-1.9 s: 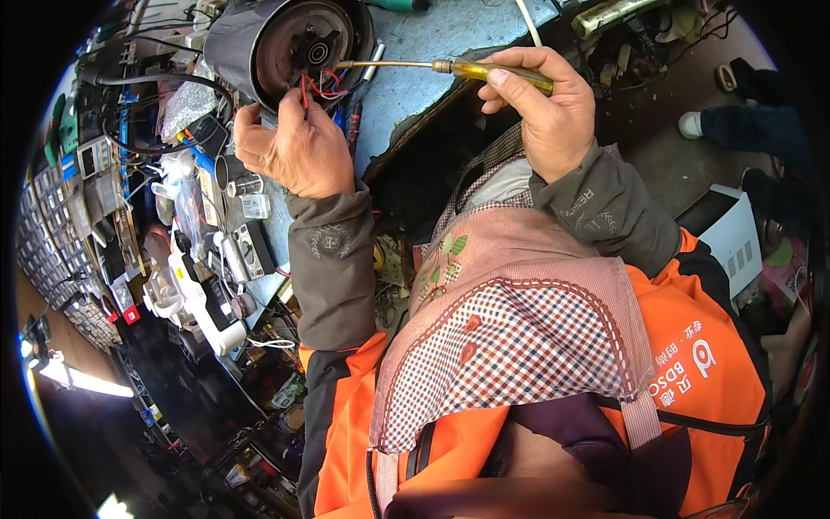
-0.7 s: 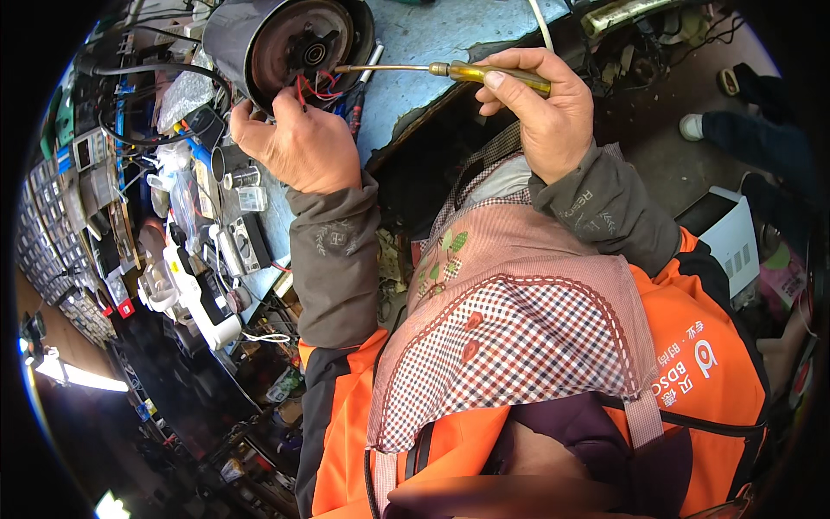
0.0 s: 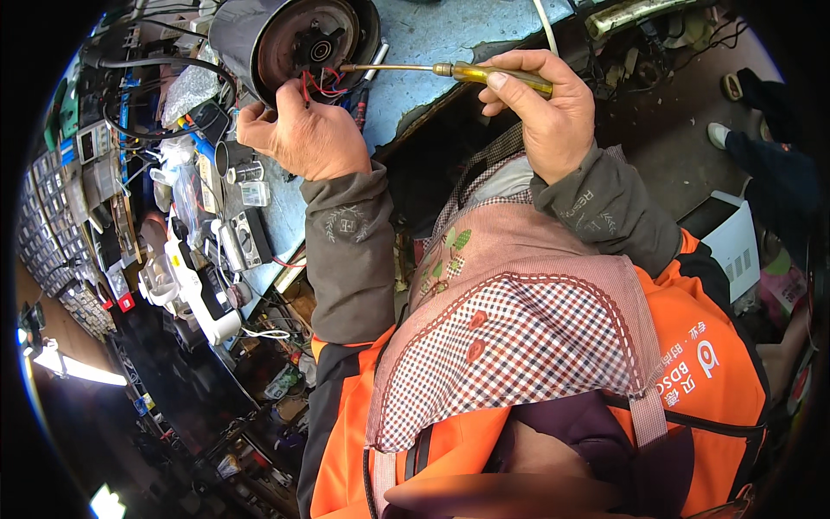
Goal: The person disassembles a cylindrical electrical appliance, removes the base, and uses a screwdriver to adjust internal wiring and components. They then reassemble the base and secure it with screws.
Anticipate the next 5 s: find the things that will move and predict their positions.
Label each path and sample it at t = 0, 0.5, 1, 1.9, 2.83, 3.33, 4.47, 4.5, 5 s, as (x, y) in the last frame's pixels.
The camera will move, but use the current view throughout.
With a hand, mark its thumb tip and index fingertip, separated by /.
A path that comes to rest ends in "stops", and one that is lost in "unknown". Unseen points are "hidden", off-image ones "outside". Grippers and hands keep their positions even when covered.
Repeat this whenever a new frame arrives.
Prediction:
dark cylindrical electric kettle: (293, 45) (293, 44) (295, 47) (287, 37) (288, 25) stops
screwdriver with translucent yellow handle: (451, 69) (446, 69) (432, 66) (415, 71) (419, 55) (424, 49) (425, 45) (421, 46) (434, 53)
left hand: (300, 104)/(295, 80) (309, 89)/(294, 86) (315, 79)/(297, 83) (319, 84)/(236, 89) (325, 56)/(245, 58) stops

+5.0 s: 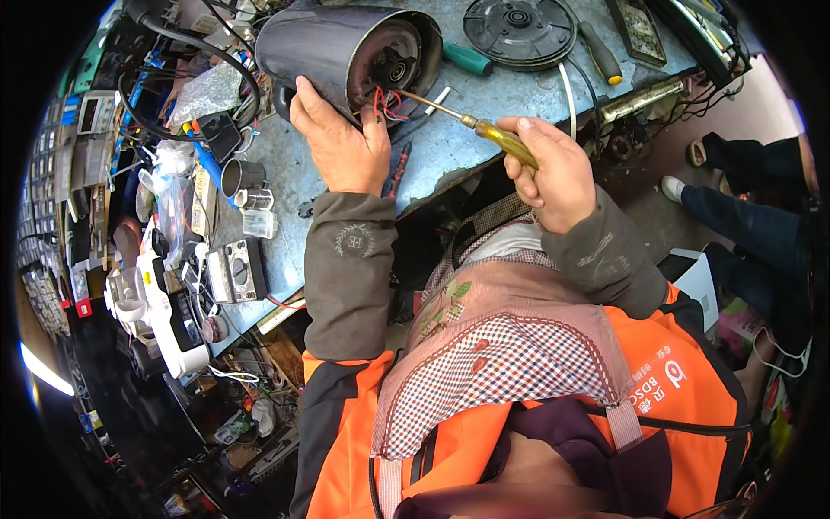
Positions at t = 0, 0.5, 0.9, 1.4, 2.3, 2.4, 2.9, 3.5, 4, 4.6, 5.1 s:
dark cylindrical electric kettle: (346, 60) (345, 62) (346, 61) (345, 61) (257, 62) (256, 54) (247, 54) (255, 56) (253, 55) (253, 56) (237, 60)
screwdriver with translucent yellow handle: (475, 123) (471, 129) (471, 129) (529, 124) hidden hidden hidden hidden hidden hidden hidden
left hand: (368, 105)/(297, 78) (364, 105)/(295, 79) (364, 104)/(297, 78) (374, 105)/(296, 79) (221, 109)/(205, 97) (220, 106)/(179, 113) (192, 83)/(179, 77) (208, 93)/(208, 82) (206, 91)/(208, 79) (214, 80)/(217, 73) (252, 92)/(233, 88)
right hand: (518, 130)/(501, 124) (500, 140)/(491, 128) (496, 140)/(484, 130) (542, 151)/(535, 128) (255, 14)/(205, 11) (261, 10)/(212, 8) (251, 12)/(206, 10) (255, 17)/(206, 10) (256, 17)/(206, 10) (260, 17)/(206, 13) (253, 21)/(203, 16)

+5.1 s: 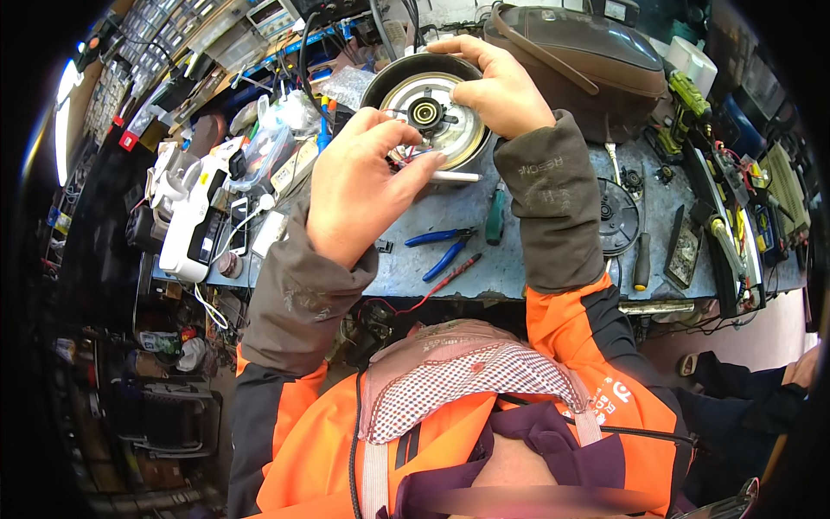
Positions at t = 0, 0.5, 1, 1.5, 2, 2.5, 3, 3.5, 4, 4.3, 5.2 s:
dark cylindrical electric kettle: (427, 117) (425, 116) (418, 118) (417, 117) (417, 117) (428, 118) (439, 131) (441, 134) (437, 129) (415, 122) (436, 104)
left hand: (426, 156)/(415, 138) (416, 149)/(413, 138) (406, 156)/(394, 159) (406, 155)/(393, 157) (409, 152)/(401, 155) (434, 193)/(434, 173) (454, 190)/(456, 179) (464, 201)/(463, 184) (445, 173)/(453, 166) (418, 161)/(424, 146) (445, 151)/(463, 137)
right hand: (452, 93)/(424, 54) (447, 91)/(422, 54) (441, 92)/(416, 55) (439, 91)/(416, 55) (443, 90)/(418, 55) (450, 95)/(420, 55) (465, 108)/(429, 64) (462, 108)/(425, 67) (440, 106)/(408, 70) (419, 90)/(402, 63) (457, 72)/(436, 49)

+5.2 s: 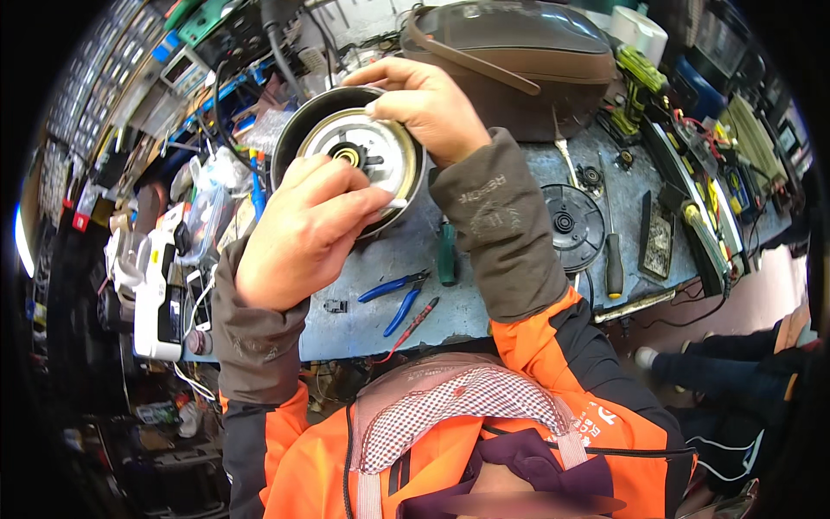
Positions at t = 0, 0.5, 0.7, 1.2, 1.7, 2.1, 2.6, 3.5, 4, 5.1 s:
dark cylindrical electric kettle: (350, 158) (347, 164) (346, 156) (315, 139) (335, 145) (344, 138) (352, 137) (361, 137) (374, 141) (378, 130)
left hand: (369, 215)/(385, 198) (383, 220)/(384, 200) (390, 214)/(383, 191) (366, 173)/(355, 138) (348, 178)/(337, 159) (366, 181)/(357, 170) (373, 181)/(368, 162) (374, 191)/(370, 152) (362, 195)/(360, 168) (373, 183)/(374, 156)
right hand: (369, 110)/(342, 87) (371, 110)/(346, 89) (377, 96)/(363, 73) (389, 173)/(379, 146) (416, 181)/(394, 164) (432, 175)/(406, 159) (451, 177)/(429, 161) (456, 179)/(435, 165) (429, 187)/(435, 178) (432, 180)/(424, 167)

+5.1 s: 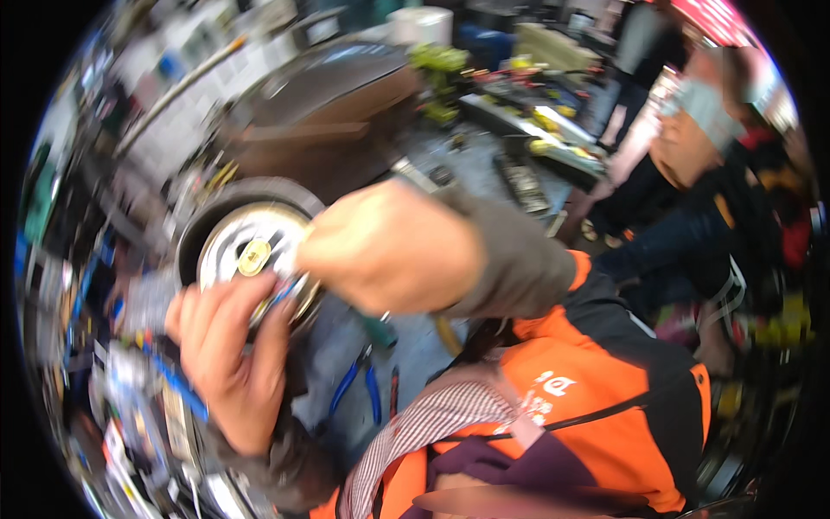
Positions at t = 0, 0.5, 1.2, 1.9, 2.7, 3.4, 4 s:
dark cylindrical electric kettle: (254, 256) (246, 263) (247, 268) (253, 276) (244, 274) (216, 285) (232, 278)
left hand: (280, 310)/(268, 284) (287, 304)/(275, 270) (283, 314)/(274, 283) (276, 332)/(264, 282) (285, 325)/(274, 295) (240, 323)/(226, 311) (182, 274)/(156, 250)
right hand: (330, 273)/(317, 265) (345, 247)/(320, 241) (342, 262)/(324, 255) (340, 269)/(319, 259) (333, 284)/(322, 281) (299, 309)/(274, 290) (423, 192)/(414, 157)

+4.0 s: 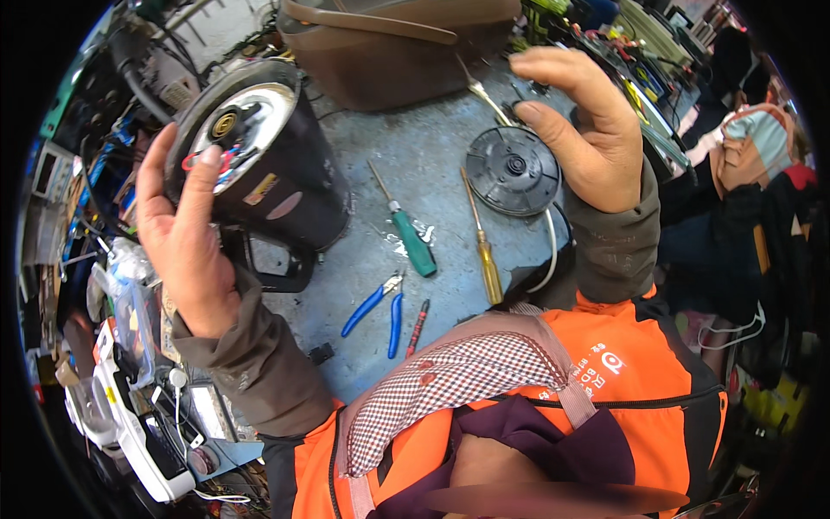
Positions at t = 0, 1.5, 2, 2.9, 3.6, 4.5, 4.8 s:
dark cylindrical electric kettle: (266, 162) (260, 190) (262, 184) (269, 184) (268, 185) (272, 189) (274, 202)
round black bottom cover: (514, 169) (280, 61) (218, 100) (234, 130) (232, 130) (237, 132) (270, 189)
left hand: (207, 150)/(182, 124) (162, 164)/(155, 144) (163, 166)/(149, 148) (168, 171)/(171, 154) (164, 171)/(170, 151) (175, 167)/(173, 134) (216, 217)/(187, 152)
right hand: (520, 113)/(521, 72) outside/(367, 2) (278, 28)/(270, 25) (277, 58)/(274, 60) (272, 63)/(263, 62) (279, 78)/(248, 63) (335, 141)/(287, 75)

